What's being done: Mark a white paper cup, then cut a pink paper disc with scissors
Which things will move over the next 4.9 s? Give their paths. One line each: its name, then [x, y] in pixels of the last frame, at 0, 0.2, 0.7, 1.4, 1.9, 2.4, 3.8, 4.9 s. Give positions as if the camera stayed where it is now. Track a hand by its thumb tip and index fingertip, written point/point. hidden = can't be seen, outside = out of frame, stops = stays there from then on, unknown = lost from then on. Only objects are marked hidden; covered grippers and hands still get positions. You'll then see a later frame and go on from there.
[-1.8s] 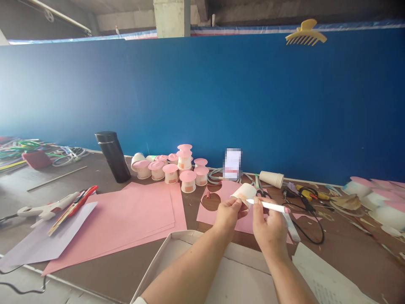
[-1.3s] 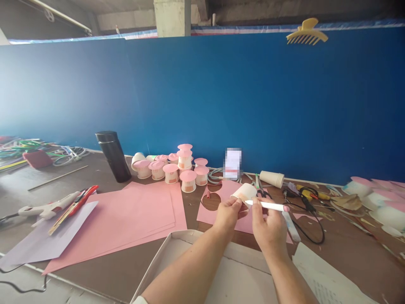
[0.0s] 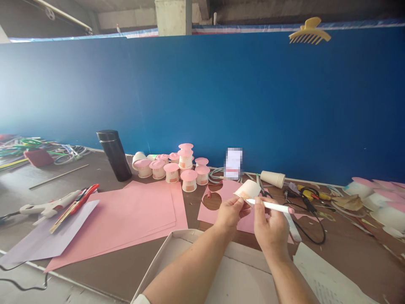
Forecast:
left hand: [247, 196]/[249, 200] [249, 197]/[251, 201] [249, 197]/[252, 202] [251, 198]/[253, 203] [250, 201]/[255, 208] [249, 203]/[253, 212] [251, 198]/[254, 201] [244, 193]/[246, 197]

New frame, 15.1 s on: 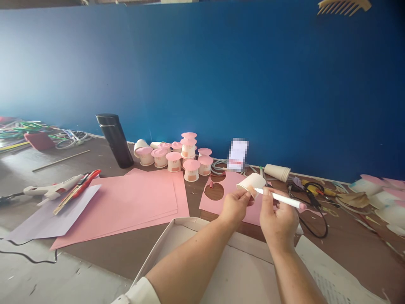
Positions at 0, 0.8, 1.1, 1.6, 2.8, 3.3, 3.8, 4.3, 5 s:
left hand: [255, 190]/[257, 194] [250, 186]/[252, 191] [251, 186]/[253, 191] [248, 186]/[251, 190] [244, 188]/[249, 189] [244, 187]/[249, 189] [246, 186]/[249, 190] [248, 187]/[251, 190] [251, 188]/[254, 193]

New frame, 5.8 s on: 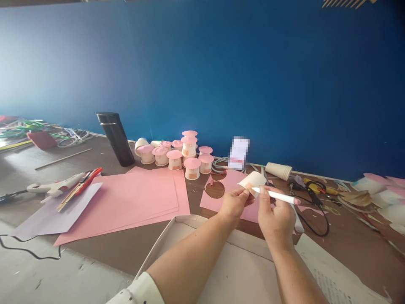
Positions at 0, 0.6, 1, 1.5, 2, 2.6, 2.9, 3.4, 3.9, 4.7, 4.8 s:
white paper cup with an orange patch: [253, 182] [254, 182] [254, 181] [254, 183] [254, 182] [248, 173] [250, 171] [259, 177] [258, 178] [246, 180] [246, 181]
white marker with a pink end: [276, 195] [276, 195] [276, 195] [283, 197] [276, 196] [286, 198] [280, 200] [288, 203] [287, 202] [273, 200] [272, 201]
left hand: [253, 187]/[256, 192] [254, 187]/[258, 190] [254, 188]/[259, 192] [254, 190]/[259, 195] [256, 191]/[260, 198] [242, 181]/[245, 180] [244, 180]/[248, 181] [258, 189]/[264, 186] [263, 193]/[262, 187] [235, 177]/[248, 182] [239, 179]/[248, 183]
right hand: [264, 189]/[261, 188] [263, 189]/[261, 188] [263, 189]/[261, 188] [268, 189]/[266, 187] [263, 189]/[261, 188] [276, 185]/[275, 183] [265, 184]/[263, 185] [267, 187]/[268, 189] [265, 188]/[269, 188] [255, 188]/[257, 188] [255, 188]/[257, 188]

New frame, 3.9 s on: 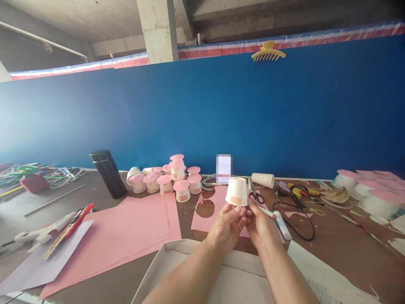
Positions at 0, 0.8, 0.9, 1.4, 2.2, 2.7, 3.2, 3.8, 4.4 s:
white paper cup with an orange patch: [237, 192] [228, 195] [228, 196] [231, 194] [228, 189] [232, 190] stops
white marker with a pink end: [266, 211] [254, 211] [254, 212] [258, 213] [255, 207] stops
left hand: [240, 206]/[241, 200] [217, 194]/[230, 197] [220, 195]/[230, 197] [238, 206]/[236, 200] [229, 197]/[231, 203] [233, 198]/[236, 201] stops
right hand: [245, 201]/[250, 200] [236, 202]/[240, 202] [236, 202]/[240, 201] [242, 200]/[247, 199] [242, 204]/[240, 196] [242, 203]/[240, 199] stops

